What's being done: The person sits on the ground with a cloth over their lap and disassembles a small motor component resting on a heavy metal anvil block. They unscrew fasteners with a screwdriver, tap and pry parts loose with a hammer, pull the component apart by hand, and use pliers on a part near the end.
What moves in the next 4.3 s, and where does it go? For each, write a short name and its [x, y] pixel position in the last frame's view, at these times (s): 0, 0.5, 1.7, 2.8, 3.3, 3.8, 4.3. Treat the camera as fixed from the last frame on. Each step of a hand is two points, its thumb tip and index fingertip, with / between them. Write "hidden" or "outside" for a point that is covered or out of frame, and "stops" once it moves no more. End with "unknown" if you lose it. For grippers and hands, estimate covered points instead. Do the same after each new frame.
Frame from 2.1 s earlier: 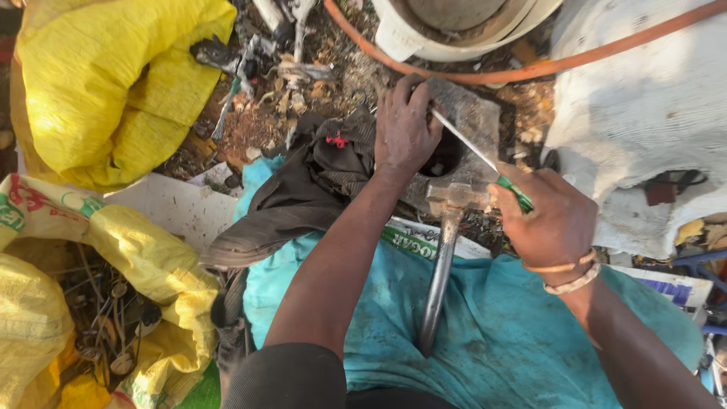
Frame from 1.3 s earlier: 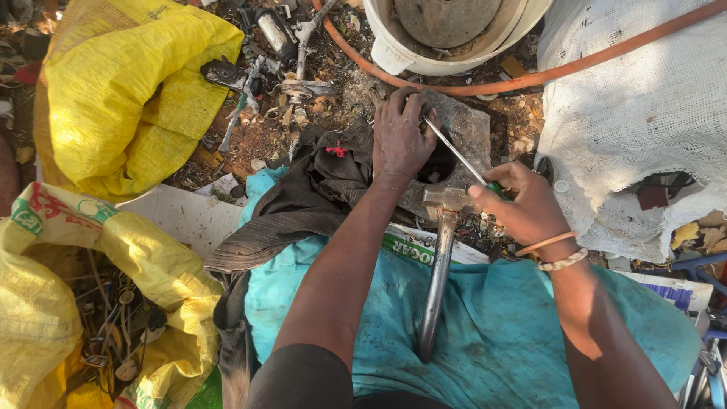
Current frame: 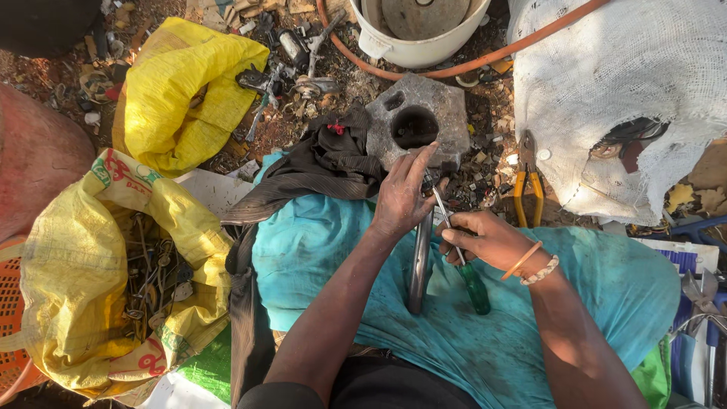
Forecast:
green-handled screwdriver: [460, 250] [459, 252] [462, 248] [465, 246] [465, 246] [482, 237] [483, 226]
small metal motor component: [429, 182] [423, 180] [425, 180] [424, 178] [422, 180] [423, 182] [441, 198]
left hand: [446, 185]/[433, 141] [444, 185]/[427, 141] [443, 182]/[426, 142] [445, 179]/[427, 138] [444, 181]/[425, 141] [444, 181]/[419, 141] [450, 203]/[439, 150]
right hand: [445, 236]/[443, 240] [446, 245]/[447, 246] [447, 248]/[449, 246] [446, 242]/[458, 240] [446, 240]/[457, 238] [446, 224]/[456, 224] [447, 203]/[451, 198]

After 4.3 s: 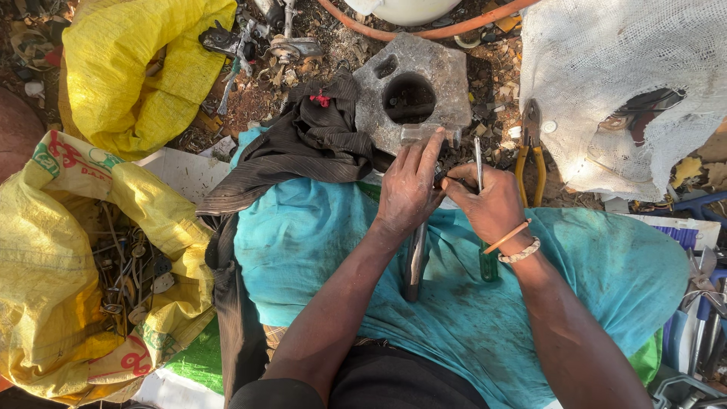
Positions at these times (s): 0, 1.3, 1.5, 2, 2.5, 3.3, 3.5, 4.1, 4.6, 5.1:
green-handled screwdriver: [483, 209] [374, 221] [481, 208] [513, 212] [481, 157] [438, 131] [439, 132] [439, 140] [439, 144] [443, 134]
small metal motor component: [438, 180] [402, 144] [392, 139] [390, 84] [396, 77] [401, 74] [401, 74] [406, 73] stops
left hand: [447, 184]/[437, 126] [425, 151]/[401, 120] [419, 142]/[390, 114] [415, 96]/[379, 36] [415, 71]/[389, 25] [426, 69]/[400, 25] [427, 70]/[401, 26] [420, 71]/[407, 44] [417, 70]/[404, 36] [420, 67]/[404, 28]
right hand: [445, 185]/[449, 178] [328, 207]/[337, 183] [439, 193]/[448, 190] [507, 222]/[501, 202] [473, 198]/[490, 169] [441, 153]/[452, 135] [444, 155]/[453, 138] [442, 152]/[450, 146] [452, 141]/[447, 147] [455, 138]/[452, 141]

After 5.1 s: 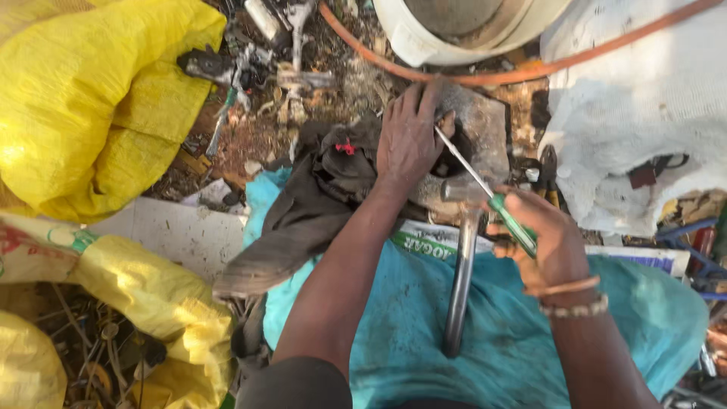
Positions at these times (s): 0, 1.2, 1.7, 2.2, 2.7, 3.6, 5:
green-handled screwdriver: [487, 191] [491, 285] [487, 288] [489, 293] [494, 294] [487, 299] [498, 322]
small metal motor component: [438, 120] [487, 223] [475, 223] [475, 224] [480, 221] [479, 224] [489, 238]
left hand: [451, 113]/[437, 73] [500, 237]/[499, 197] [491, 236]/[480, 198] [488, 236]/[484, 198] [488, 237]/[487, 197] [492, 236]/[487, 200] [499, 251]/[497, 217]
right hand: [506, 200]/[494, 197] [486, 295]/[478, 283] [481, 287]/[468, 280] [480, 291]/[479, 288] [486, 294]/[486, 287] [485, 289]/[480, 289] [492, 303]/[493, 291]

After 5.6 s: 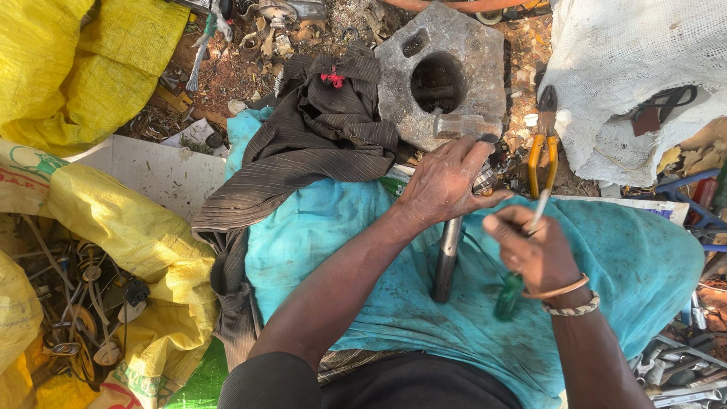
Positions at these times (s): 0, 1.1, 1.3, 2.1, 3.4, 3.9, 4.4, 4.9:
green-handled screwdriver: [524, 252] [524, 260] [505, 246] [508, 257] [547, 155] stops
steel-handled hammer: [452, 220] [452, 220] [452, 220] [452, 220] [507, 199] [503, 186] [513, 176] [491, 169]
small metal motor component: [483, 178] [478, 161] [482, 149] [479, 125] [429, 123] [432, 128] [430, 126] [413, 91]
left hand: [507, 198]/[486, 149] [480, 188]/[475, 136] [496, 167]/[478, 107] [487, 151]/[483, 88] [429, 149]/[429, 98] [435, 154]/[433, 105] [434, 156]/[431, 107] [426, 112]/[408, 72]
right hand: [485, 224]/[485, 226] [529, 191]/[537, 187] [503, 164]/[511, 151] [505, 246]/[505, 244] [486, 231]/[488, 217] [476, 219]/[500, 194] [491, 210]/[500, 190] [474, 161]/[490, 130]

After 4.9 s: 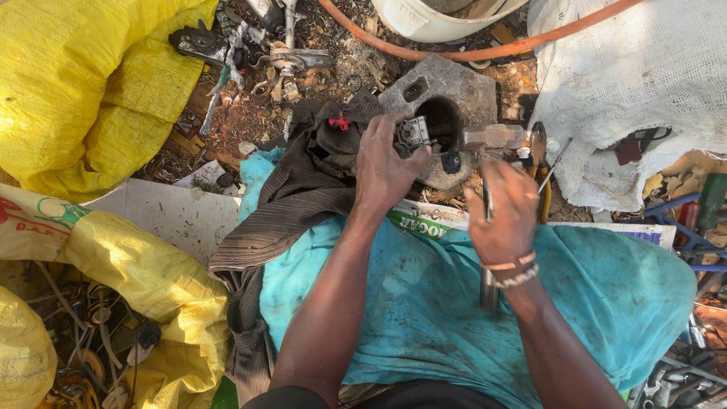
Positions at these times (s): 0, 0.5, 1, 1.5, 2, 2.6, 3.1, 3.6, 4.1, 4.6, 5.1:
small metal motor component: [413, 132] [415, 120] [430, 119] [443, 130] [427, 135] [415, 138] [411, 140] [353, 129] [434, 152] [338, 136] [344, 124]
dark striped cloth: [304, 184] [304, 184] [304, 184] [304, 184] [304, 184] [304, 184] [304, 184] [293, 200] [319, 205] [293, 193] [289, 193]
long yellow-shaft screwdriver: hidden hidden hidden hidden hidden hidden hidden hidden [322, 106] [367, 108] [417, 110]
left hand: [426, 151]/[408, 114] [432, 134]/[406, 101] [446, 141]/[427, 104] [436, 128]/[447, 105] [427, 132]/[436, 114] [417, 130]/[418, 121] [396, 124]/[407, 119] [342, 124]/[331, 104] [448, 155]/[438, 132] [337, 130]/[330, 111] [336, 109]/[334, 96]
right hand: [473, 195]/[487, 166] [495, 164]/[503, 152] [411, 256]/[412, 232] [502, 247]/[500, 237] [598, 184]/[596, 183] [602, 171]/[601, 179] [520, 205]/[536, 205] [412, 186]/[403, 142] [408, 228]/[407, 207] [361, 110]/[359, 98] [361, 111]/[351, 94]

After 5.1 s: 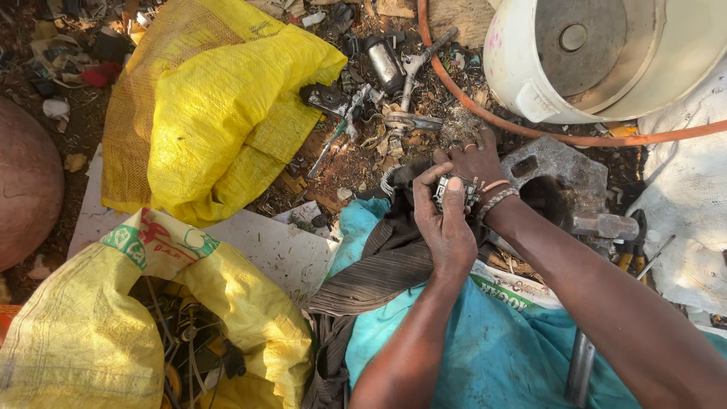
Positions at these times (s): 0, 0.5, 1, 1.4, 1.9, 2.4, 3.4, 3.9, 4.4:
small metal motor component: [457, 195] [467, 185] [487, 190] [482, 196] [496, 205] [496, 207] [496, 206] [497, 204] [500, 197]
long yellow-shaft screwdriver: [545, 201] [610, 216] [620, 343] [561, 343] [600, 325] [583, 315] [579, 307] [579, 308] [601, 288]
left hand: [453, 182]/[449, 168] [450, 167]/[456, 160] [476, 176]/[486, 166] [476, 169]/[478, 176] [500, 181]/[493, 186] [504, 184]/[497, 187] [504, 183]/[498, 186] [509, 188]/[501, 189] [503, 175]/[499, 182]
right hand: [449, 172]/[442, 154] [659, 246]/[676, 227] [585, 337]/[572, 316] [545, 373]/[546, 335] [609, 372]/[627, 341] [601, 361]/[615, 331] [605, 354]/[615, 328] [614, 340]/[593, 322] [639, 318]/[659, 292]

